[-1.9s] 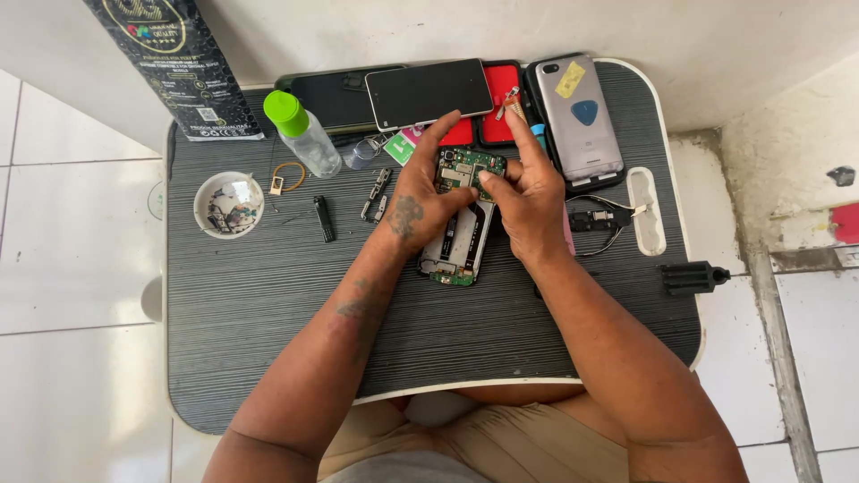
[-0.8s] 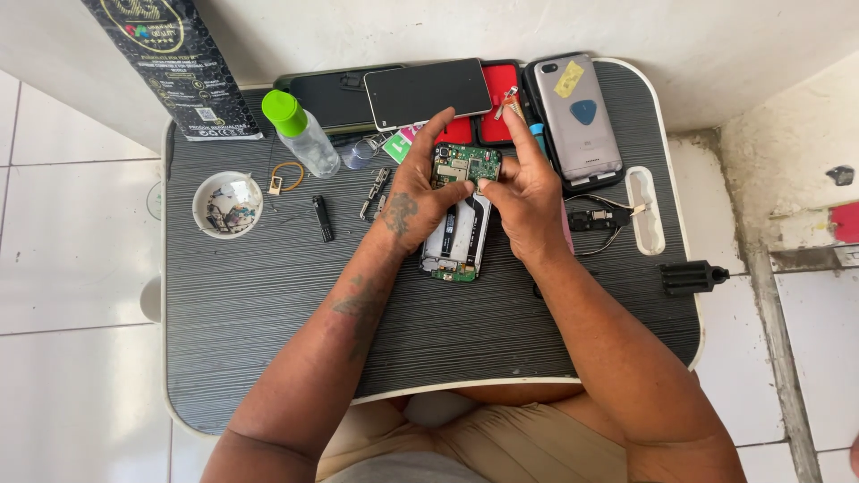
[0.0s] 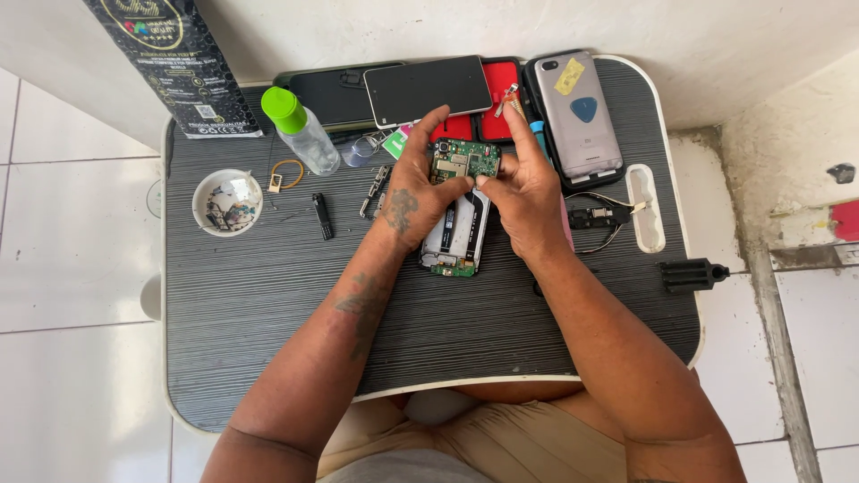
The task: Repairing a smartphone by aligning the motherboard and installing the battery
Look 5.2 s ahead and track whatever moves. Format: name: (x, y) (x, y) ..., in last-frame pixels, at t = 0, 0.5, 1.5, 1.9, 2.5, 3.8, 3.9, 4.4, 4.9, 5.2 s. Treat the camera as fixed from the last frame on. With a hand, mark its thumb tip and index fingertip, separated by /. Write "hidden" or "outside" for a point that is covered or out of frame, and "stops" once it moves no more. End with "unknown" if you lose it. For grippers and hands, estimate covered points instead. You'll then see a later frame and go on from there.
left hand: (468, 185)/(447, 111) (454, 176)/(449, 106) (438, 170)/(449, 108) (441, 166)/(463, 118) (449, 169)/(464, 126) (447, 166)/(456, 124) (448, 167)/(457, 122) (442, 172)/(459, 121) (447, 167)/(447, 115) (447, 165)/(448, 114)
right hand: (479, 180)/(508, 106) (481, 180)/(513, 105) (481, 182)/(517, 103) (490, 174)/(537, 98) (490, 174)/(533, 95) (487, 178)/(526, 103) stops

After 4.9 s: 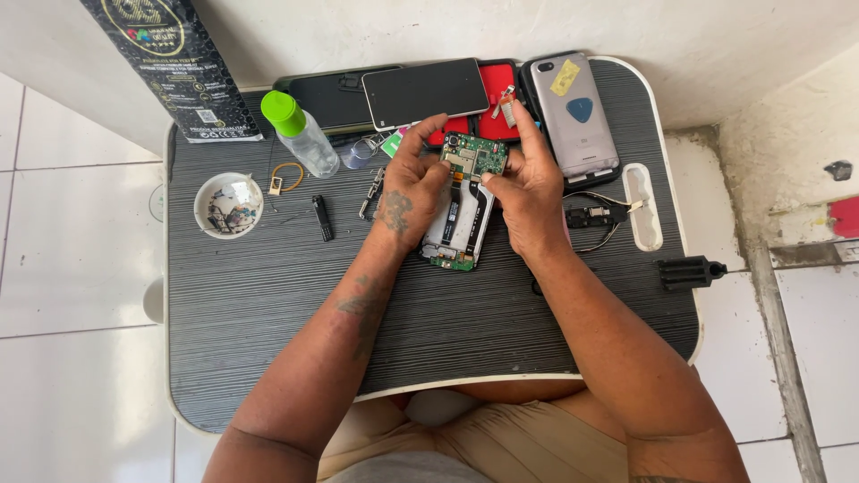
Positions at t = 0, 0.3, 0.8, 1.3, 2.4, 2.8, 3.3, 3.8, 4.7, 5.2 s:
opened smartphone with exposed motherboard: (463, 203) (462, 202) (452, 180) (457, 168) (441, 140) (469, 137) (491, 152) (507, 164) (483, 197) (474, 204)
left hand: (444, 168)/(443, 117) (444, 167)/(444, 117) (423, 150)/(415, 106) (458, 176)/(417, 101) (364, 125)/(424, 122) (352, 126)/(414, 124) (441, 150)/(449, 122) (479, 177)/(484, 138) (461, 160)/(458, 148) (455, 160)/(447, 125)
right hand: (481, 180)/(516, 103) (481, 177)/(517, 104) (479, 188)/(507, 108) (477, 180)/(516, 101) (486, 176)/(543, 106) (520, 153)/(587, 101) (545, 143)/(613, 94) (501, 163)/(526, 110) (477, 185)/(508, 104) (478, 187)/(502, 105)

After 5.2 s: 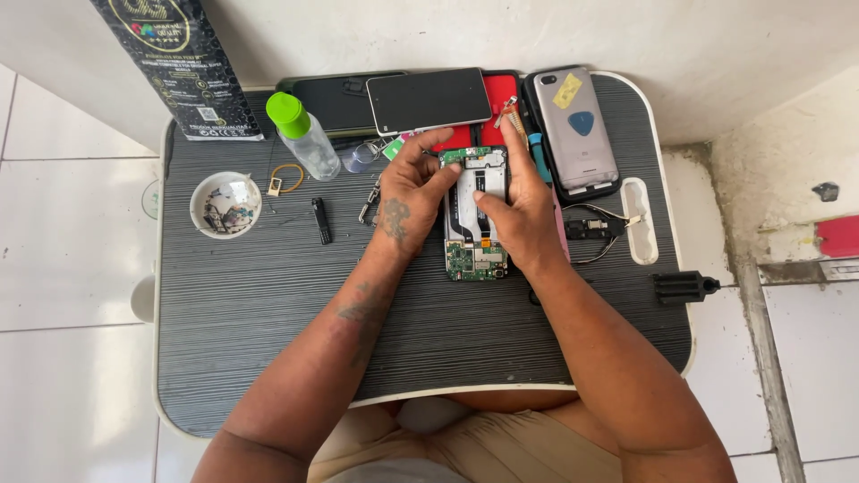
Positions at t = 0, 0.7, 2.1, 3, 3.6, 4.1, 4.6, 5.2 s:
opened smartphone with exposed motherboard: (475, 213) (473, 217) (469, 226) (471, 237) (470, 237) (469, 237) (469, 239) (476, 235)
left hand: (457, 168)/(450, 133) (460, 163)/(457, 144) (462, 171)/(468, 155) (459, 181)/(469, 140) (465, 189)/(467, 137) (462, 186)/(465, 135) (465, 185)/(467, 130) (458, 185)/(461, 123)
right hand: (480, 196)/(506, 116) (476, 199)/(499, 111) (482, 185)/(493, 118) (481, 180)/(475, 164) (481, 180)/(475, 162) (483, 179)/(476, 163) (485, 178)/(475, 164) (491, 173)/(481, 161)

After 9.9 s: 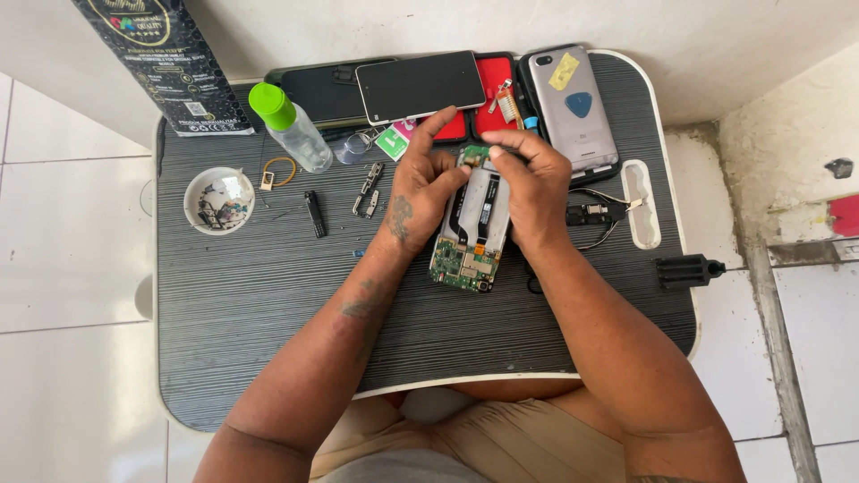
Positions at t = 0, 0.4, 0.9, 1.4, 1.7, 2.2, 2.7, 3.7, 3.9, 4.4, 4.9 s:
opened smartphone with exposed motherboard: (474, 219) (480, 203) (496, 182) (503, 174) (500, 169) (483, 151) (467, 125) (418, 142) (422, 152) (464, 181) (484, 198)
left hand: (467, 172)/(454, 109) (472, 188)/(468, 115) (472, 197)/(474, 115) (474, 201)/(476, 115) (467, 192)/(461, 112) (440, 149)/(418, 97) (401, 129)/(395, 86) (392, 124)/(385, 101) (401, 122)/(402, 100) (470, 144)/(465, 113) (484, 157)/(478, 127)
right hand: (490, 154)/(485, 135) (508, 144)/(510, 116) (539, 130)/(550, 101) (554, 123)/(566, 94) (552, 123)/(568, 91) (552, 128)/(563, 96) (517, 140)/(536, 98) (474, 166)/(466, 159) (495, 159)/(487, 138) (509, 152)/(522, 100) (506, 151)/(510, 105)

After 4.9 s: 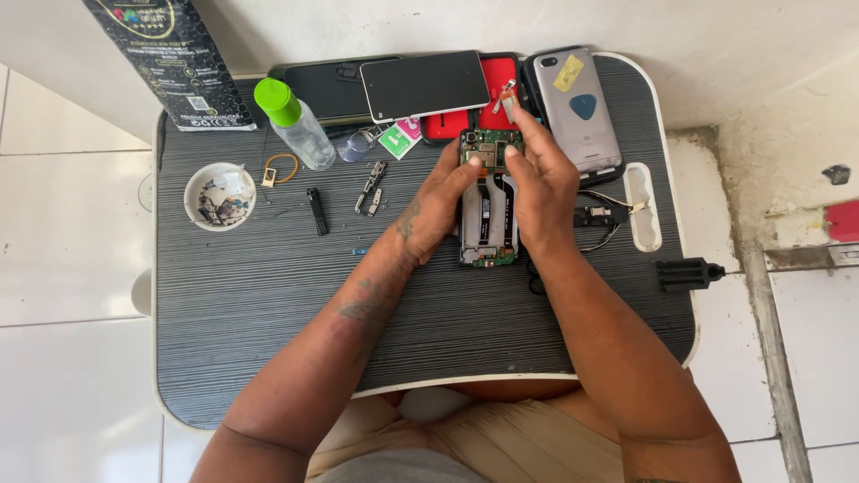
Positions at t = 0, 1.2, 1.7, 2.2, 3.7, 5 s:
opened smartphone with exposed motherboard: (489, 199) (470, 235) (470, 237) (465, 238) (464, 251) (464, 251)
long thin orange strip tool: (529, 140) (529, 140) (529, 140) (529, 140) (538, 179) (544, 179)
left hand: (491, 158)/(483, 127) (453, 180)/(460, 153) (449, 185)/(460, 155) (446, 183)/(460, 151) (513, 238)/(514, 193) (509, 243)/(514, 146)
right hand: (511, 151)/(515, 105) (471, 175)/(459, 148) (475, 173)/(461, 148) (483, 170)/(471, 145) (538, 126)/(523, 115) (538, 127)/(526, 113)

